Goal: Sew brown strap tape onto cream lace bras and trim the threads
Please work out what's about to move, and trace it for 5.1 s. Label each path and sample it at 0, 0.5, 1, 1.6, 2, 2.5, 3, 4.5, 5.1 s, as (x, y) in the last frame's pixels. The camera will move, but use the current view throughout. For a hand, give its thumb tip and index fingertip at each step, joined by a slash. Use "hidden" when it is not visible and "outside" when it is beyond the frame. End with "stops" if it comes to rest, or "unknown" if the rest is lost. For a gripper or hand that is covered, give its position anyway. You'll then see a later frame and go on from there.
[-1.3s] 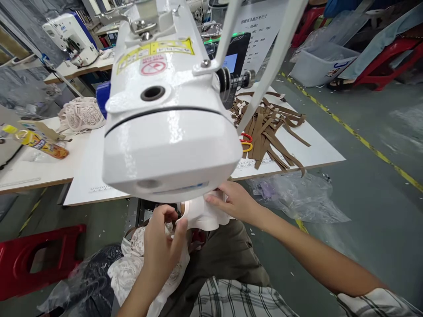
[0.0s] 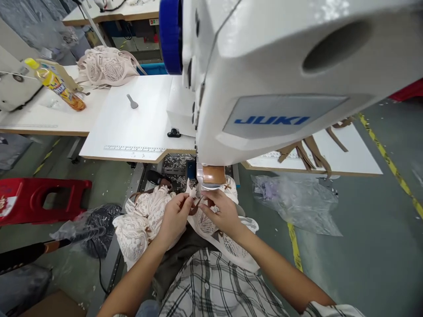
cream lace bra with brown tape: (219, 234) (231, 229) (234, 226) (224, 228) (217, 223) (218, 224) (218, 222) (229, 223) (235, 224)
red and yellow scissors: (288, 122) (288, 122) (283, 142) (226, 211) (232, 219) (233, 221) (228, 220) (260, 196) (307, 120)
left hand: (192, 196)/(195, 203) (202, 192)/(200, 201) (202, 194)/(202, 204) (200, 195)/(204, 200) (196, 193)/(196, 203) (197, 192)/(192, 204) (197, 193)/(200, 200) (188, 197)/(189, 190) (199, 209)/(194, 182)
right hand: (199, 204)/(196, 196) (210, 193)/(205, 193) (272, 133)/(272, 128) (224, 217)/(222, 203) (231, 222)/(226, 209) (232, 228)/(228, 211) (223, 229)/(220, 212) (253, 200)/(249, 191) (256, 163)/(252, 158)

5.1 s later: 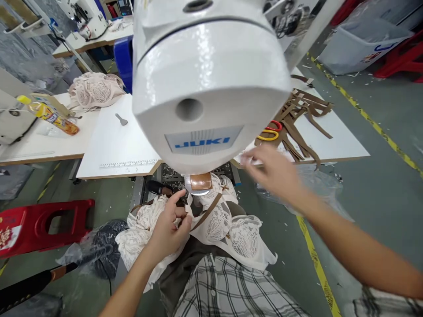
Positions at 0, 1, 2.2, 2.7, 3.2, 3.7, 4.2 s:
cream lace bra with brown tape: (226, 227) (234, 241) (232, 226) (216, 190) stops
left hand: (190, 217)/(184, 191) (200, 223)/(194, 198) (208, 197)/(207, 214) (195, 186)/(196, 181) stops
right hand: (240, 164)/(236, 160) (204, 227)/(196, 224) (219, 183)/(221, 190) (205, 157)/(210, 163) unknown

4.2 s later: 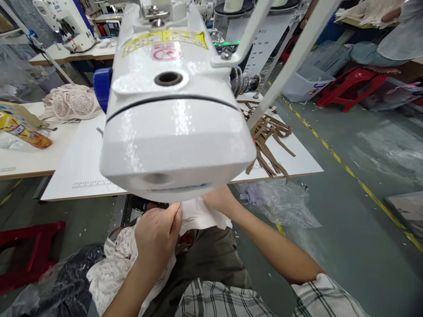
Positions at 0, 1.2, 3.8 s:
left hand: (178, 210)/(179, 205) (169, 210)/(172, 205) unknown

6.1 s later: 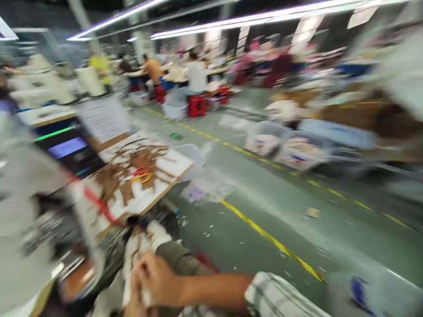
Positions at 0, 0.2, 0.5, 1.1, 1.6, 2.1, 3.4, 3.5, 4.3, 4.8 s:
cream lace bra with brown tape: (140, 255) (125, 268) (110, 299) (106, 299) (107, 297) (106, 297) (108, 289) (106, 288) outside outside
right hand: (134, 279)/(132, 276) (129, 289)/(129, 285) (130, 308)/(132, 304) (115, 300)/(108, 307) (127, 302)/(125, 304) (124, 308)/(128, 308) (119, 296)/(127, 294) (114, 295)/(123, 296) outside (73, 290)/(79, 290)

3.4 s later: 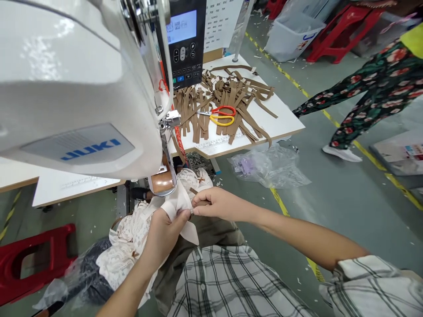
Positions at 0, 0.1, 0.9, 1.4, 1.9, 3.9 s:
cream lace bra with brown tape: (184, 199) (183, 198) (156, 224) (148, 197) (147, 198) (164, 197)
left hand: (190, 209)/(188, 215) (189, 206)/(186, 215) (111, 260)/(126, 206) (165, 211)/(165, 191) (166, 206)/(164, 183) (171, 201)/(159, 179)
right hand: (194, 211)/(199, 214) (192, 209)/(195, 213) (172, 210)/(170, 211) (165, 185)/(171, 188) (169, 178)/(164, 182) (162, 150)/(161, 142)

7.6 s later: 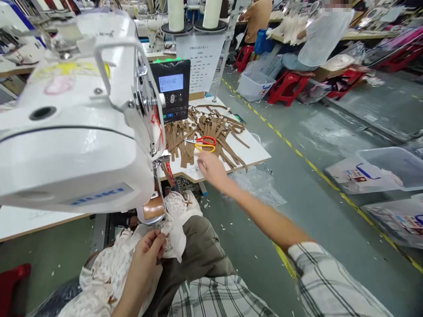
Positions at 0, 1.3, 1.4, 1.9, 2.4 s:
cream lace bra with brown tape: (177, 220) (168, 232) (169, 232) (168, 231) (165, 233)
red and yellow scissors: (203, 144) (202, 242) (197, 240) (201, 248) (198, 244)
left hand: (167, 232)/(165, 241) (162, 235)/(163, 242) (163, 238)/(166, 246) (156, 234)/(156, 245) (154, 233)/(155, 245)
right hand: (198, 165)/(191, 161) (200, 252)/(194, 239) (197, 251)/(189, 238) (198, 260)/(189, 243) (195, 252)/(188, 242)

